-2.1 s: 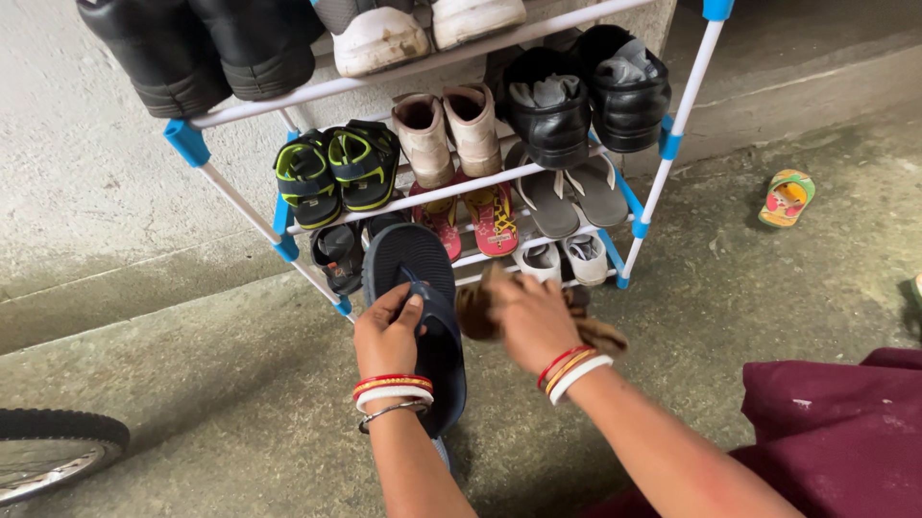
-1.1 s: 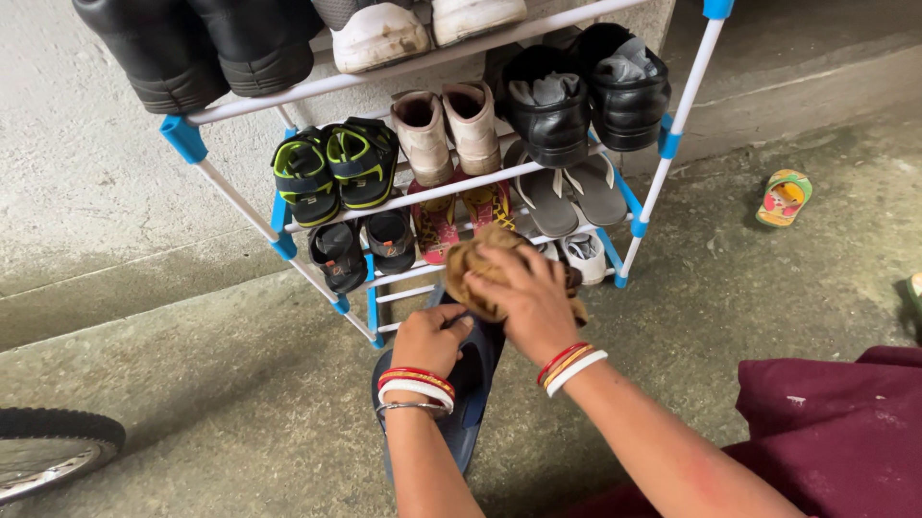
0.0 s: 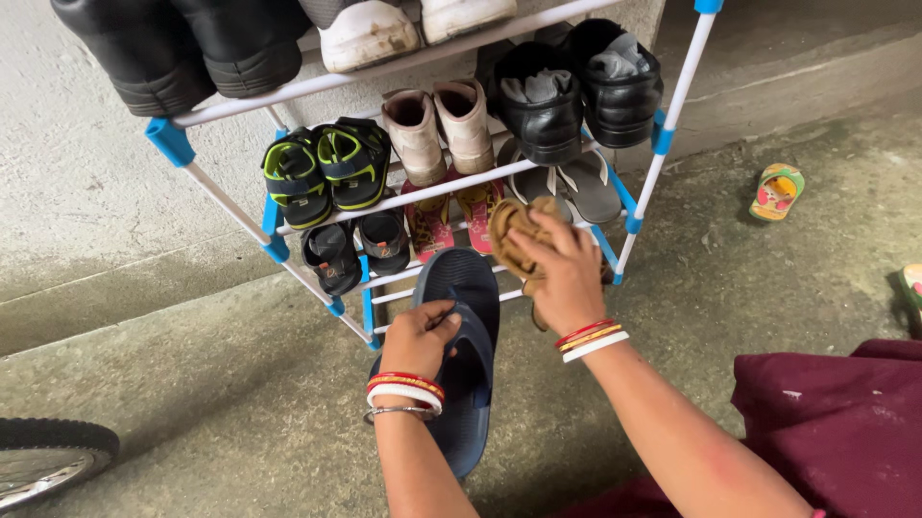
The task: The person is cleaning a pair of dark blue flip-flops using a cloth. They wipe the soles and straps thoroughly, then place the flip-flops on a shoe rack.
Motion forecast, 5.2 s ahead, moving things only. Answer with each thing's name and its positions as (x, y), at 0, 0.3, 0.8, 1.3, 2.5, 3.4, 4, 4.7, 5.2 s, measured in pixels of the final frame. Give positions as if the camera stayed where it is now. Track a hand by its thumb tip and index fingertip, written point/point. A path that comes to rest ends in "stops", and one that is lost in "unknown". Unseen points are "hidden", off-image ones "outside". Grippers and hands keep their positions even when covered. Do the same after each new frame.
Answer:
dark blue flip-flop: (458, 360) (451, 343) (450, 343) (433, 318) (403, 315) (417, 303) (451, 344) (441, 344) (428, 334)
brown cloth: (527, 242) (472, 270) (466, 270) (454, 277) (461, 323) (445, 298) (474, 255) (487, 259) (489, 286)
left hand: (457, 314)/(452, 302) (447, 302)/(448, 294) (437, 299)/(441, 289) (415, 290)/(413, 280) (372, 288)/(380, 282) (406, 290)/(409, 280) (434, 298)/(443, 295) (424, 295)/(432, 292) (408, 293)/(418, 291)
right hand: (530, 277)/(502, 238) (499, 314)/(467, 289) (493, 304)/(462, 280) (489, 307)/(449, 275) (491, 342)/(458, 325) (477, 325)/(427, 292) (510, 287)/(466, 246) (520, 295)/(475, 252) (516, 304)/(480, 271)

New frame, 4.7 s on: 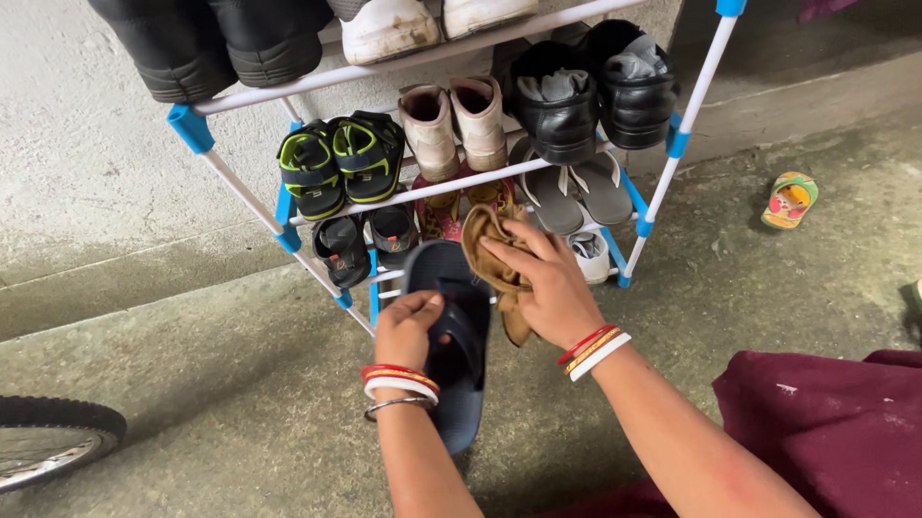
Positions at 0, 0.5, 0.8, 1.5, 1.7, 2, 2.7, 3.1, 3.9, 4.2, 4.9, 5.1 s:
dark blue flip-flop: (449, 342) (437, 332) (464, 348) (462, 352) (460, 348) (451, 346) (430, 320) (421, 320) (401, 321) (402, 326) (398, 333) (425, 340)
brown cloth: (498, 259) (499, 286) (485, 270) (517, 253) (506, 248) (492, 278) (491, 303) (486, 327) (449, 345) (469, 371) (516, 436) (516, 448)
left hand: (434, 293)/(443, 291) (419, 290)/(428, 289) (462, 299)/(462, 292) (473, 310)/(460, 301) (466, 306)/(452, 295) (457, 299)/(448, 291) (418, 291)/(413, 279) (408, 288)/(404, 277) (359, 290)/(376, 283) (368, 296)/(369, 285) (393, 315)/(383, 299) (413, 315)/(407, 300)
right hand: (530, 296)/(487, 252) (526, 305)/(491, 271) (517, 304)/(473, 266) (529, 290)/(499, 247) (522, 285)/(493, 241) (521, 313)/(478, 273) (520, 324)/(477, 296) (510, 337)/(470, 310) (462, 380)/(429, 341) (486, 406)/(463, 386) (526, 439)/(503, 429) (528, 465)/(512, 448)

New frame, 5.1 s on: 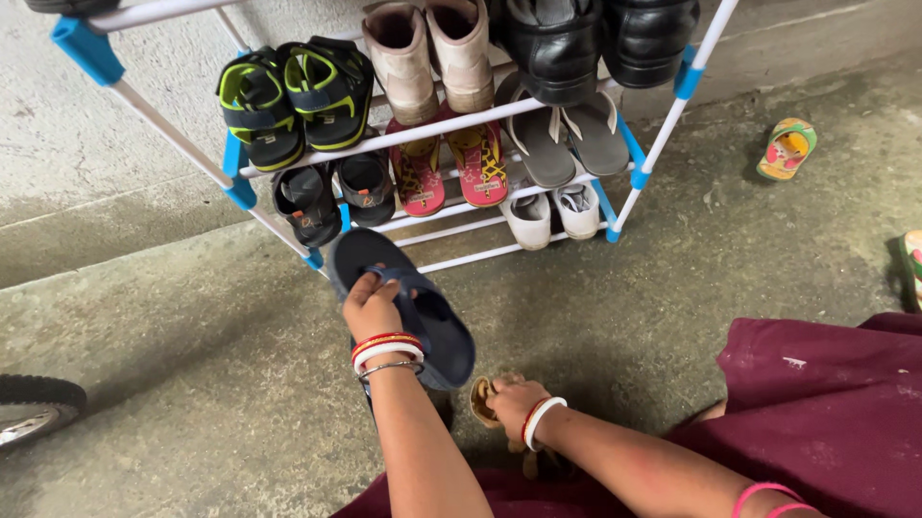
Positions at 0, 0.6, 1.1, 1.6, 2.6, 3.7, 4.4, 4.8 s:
dark blue flip-flop: (405, 307) (441, 313) (471, 320) (477, 307) (466, 252) (469, 240) (449, 228) (449, 228)
left hand: (391, 281)/(384, 264) (430, 288)/(427, 269) (455, 291)/(456, 278) (464, 291)/(442, 286) (454, 261)/(441, 250) (466, 263)/(451, 246) (456, 266)/(426, 257) (429, 313)/(401, 306)
right hand: (513, 428)/(497, 412) (506, 375)/(508, 370) (502, 335)/(511, 320) (506, 324)/(518, 322) (486, 254)/(501, 255) (491, 253)/(498, 241) (478, 260)/(485, 224) (452, 296)/(454, 257)

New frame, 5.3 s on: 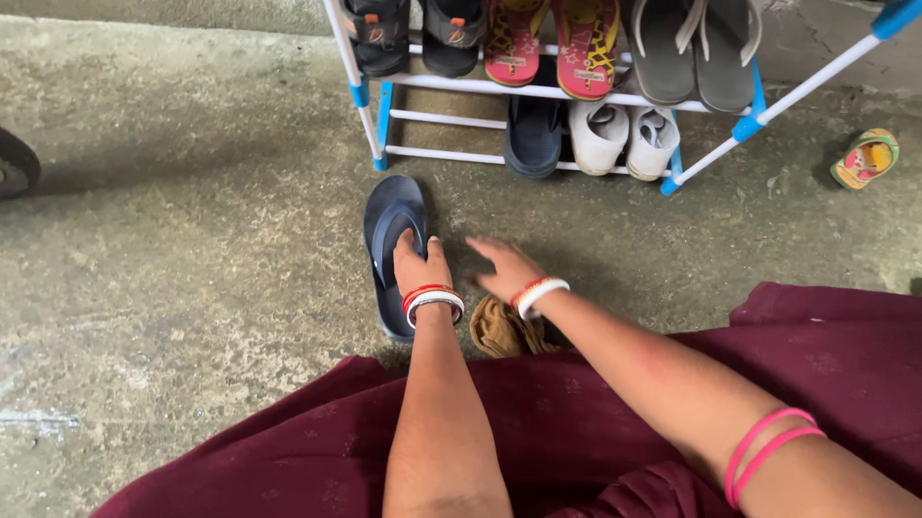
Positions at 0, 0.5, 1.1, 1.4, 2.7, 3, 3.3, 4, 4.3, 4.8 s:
dark blue flip-flop: (395, 259) (395, 259) (395, 259) (395, 259) (435, 235) (574, 192) (561, 177) (582, 177) (572, 153) (574, 141)
brown cloth: (504, 329) (503, 326) (505, 321) (512, 278) (570, 221) (634, 127) (646, 146) (738, 118) (709, 124) (744, 128)
left hand: (432, 238)/(407, 230) (421, 241)/(402, 242) (416, 246)/(400, 243) (494, 256)/(489, 249) (427, 206)/(439, 213) (537, 160)/(556, 154) (581, 122)/(590, 99) (638, 168)/(639, 144) (636, 188)/(644, 157) (616, 168)/(657, 134)
right hand: (474, 278)/(469, 236) (500, 381)/(479, 314) (508, 346)/(498, 298) (513, 299)/(510, 247) (575, 219)/(565, 170) (618, 180)/(642, 101) (635, 202)/(642, 129) (706, 171)/(749, 92) (696, 173)/(715, 94) (728, 170)/(747, 93)

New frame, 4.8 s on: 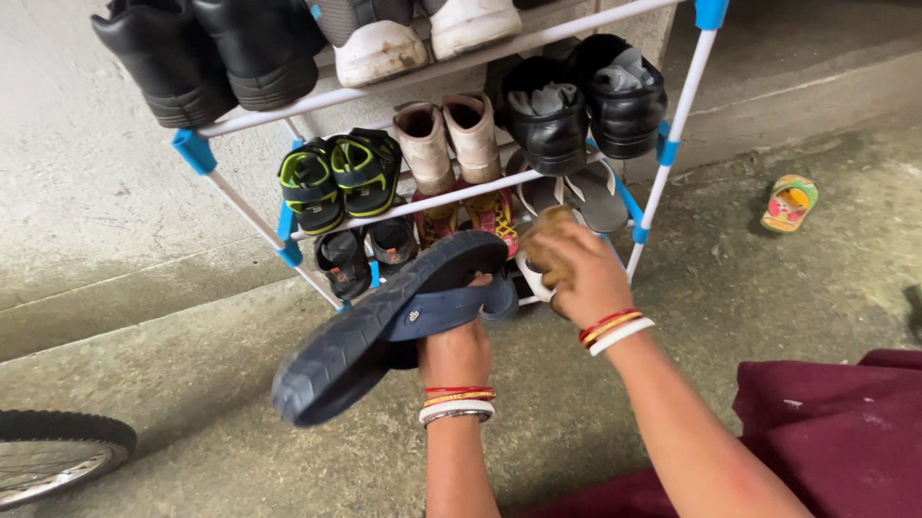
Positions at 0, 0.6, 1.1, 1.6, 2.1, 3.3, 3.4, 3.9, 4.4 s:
dark blue flip-flop: (392, 325) (396, 328) (398, 331) (399, 335) (399, 335) (421, 328) (416, 325) (428, 334) (411, 339)
brown cloth: (550, 248) (544, 222) (539, 222) (539, 223) (535, 229) (506, 245) (522, 240) (537, 235) (481, 274)
left hand: (471, 310)/(483, 279) (468, 313)/(481, 281) (472, 314)/(491, 284) (470, 317)/(488, 283) (466, 312)/(485, 280) (489, 291)/(488, 279) (491, 295)/(485, 275) (462, 292)/(456, 275) (417, 287)/(429, 268)
right hand: (556, 279)/(530, 230) (556, 269)/(528, 216) (550, 269)/(518, 218) (552, 271)/(519, 215) (546, 277)/(516, 221) (523, 284)/(487, 241) (533, 280)/(503, 231) (546, 278)/(522, 229) (501, 319)/(464, 269)

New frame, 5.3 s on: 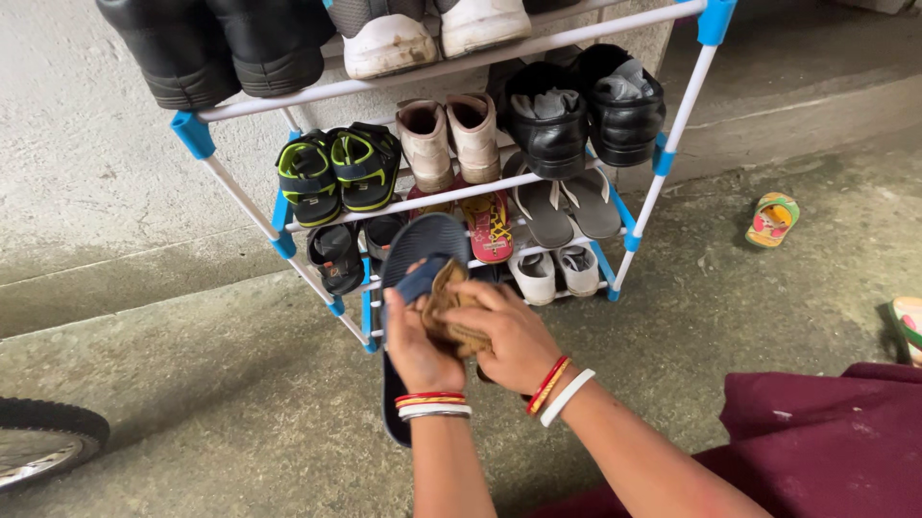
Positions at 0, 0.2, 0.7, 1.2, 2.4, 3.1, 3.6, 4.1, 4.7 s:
dark blue flip-flop: (418, 324) (404, 313) (403, 313) (413, 313) (412, 316) (430, 325) (433, 327) (391, 324) (391, 314)
brown cloth: (457, 309) (473, 302) (454, 329) (456, 313) (478, 306) (521, 266) (526, 261) (516, 267) (556, 259)
left hand: (385, 289)/(422, 263) (357, 297)/(391, 260) (354, 297)/(388, 262) (369, 297)/(403, 261) (397, 284)/(419, 259) (470, 285)/(475, 271) (462, 286)/(475, 289) (450, 302)/(439, 307) (474, 307)/(458, 317)
right hand: (482, 346)/(446, 315) (499, 336)/(456, 304) (482, 354)/(435, 327) (477, 344)/(435, 314) (494, 329)/(461, 294) (508, 305)/(499, 282) (523, 306)/(502, 264) (538, 318)/(496, 283) (558, 300)/(532, 267)

